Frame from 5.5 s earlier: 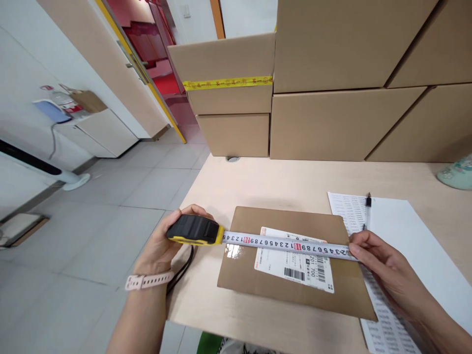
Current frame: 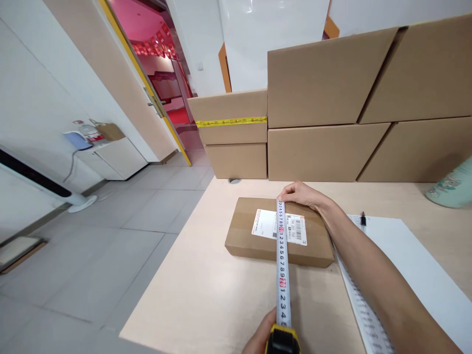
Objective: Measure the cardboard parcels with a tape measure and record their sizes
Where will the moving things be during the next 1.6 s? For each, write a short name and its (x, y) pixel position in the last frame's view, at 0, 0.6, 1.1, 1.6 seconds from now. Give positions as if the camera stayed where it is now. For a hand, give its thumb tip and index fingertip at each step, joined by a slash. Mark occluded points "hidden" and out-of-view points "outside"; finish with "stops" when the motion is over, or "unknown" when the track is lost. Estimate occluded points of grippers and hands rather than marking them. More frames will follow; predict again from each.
yellow and black tape measure: (282, 341) (282, 341) (278, 341) (211, 321)
right hand: (278, 200)/(281, 202) (278, 200)/(281, 202) (278, 200)/(281, 203) (326, 196)/(316, 200)

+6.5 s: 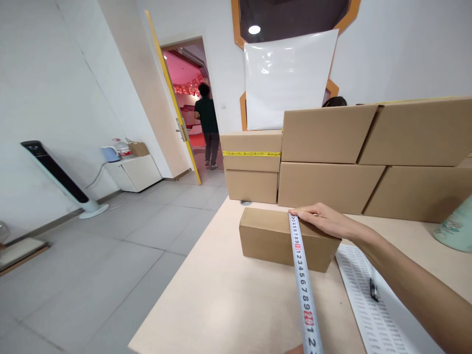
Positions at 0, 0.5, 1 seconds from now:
right hand: (296, 214)/(296, 227) (358, 206)/(350, 196) (356, 324)/(340, 297)

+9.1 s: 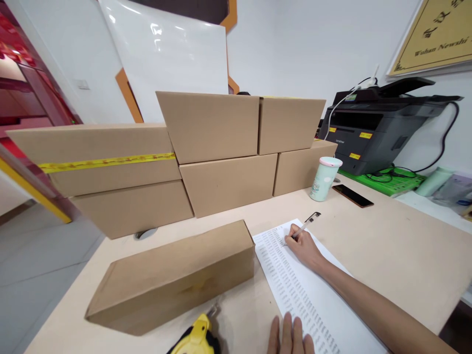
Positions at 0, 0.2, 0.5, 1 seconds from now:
yellow and black tape measure: (195, 341) (195, 341) (195, 341) outside
black and clear pen: (305, 226) (310, 225) (300, 255) (302, 278)
right hand: (287, 239)/(294, 241) (289, 233)/(295, 238) (297, 239)/(287, 237) (279, 248)/(269, 222)

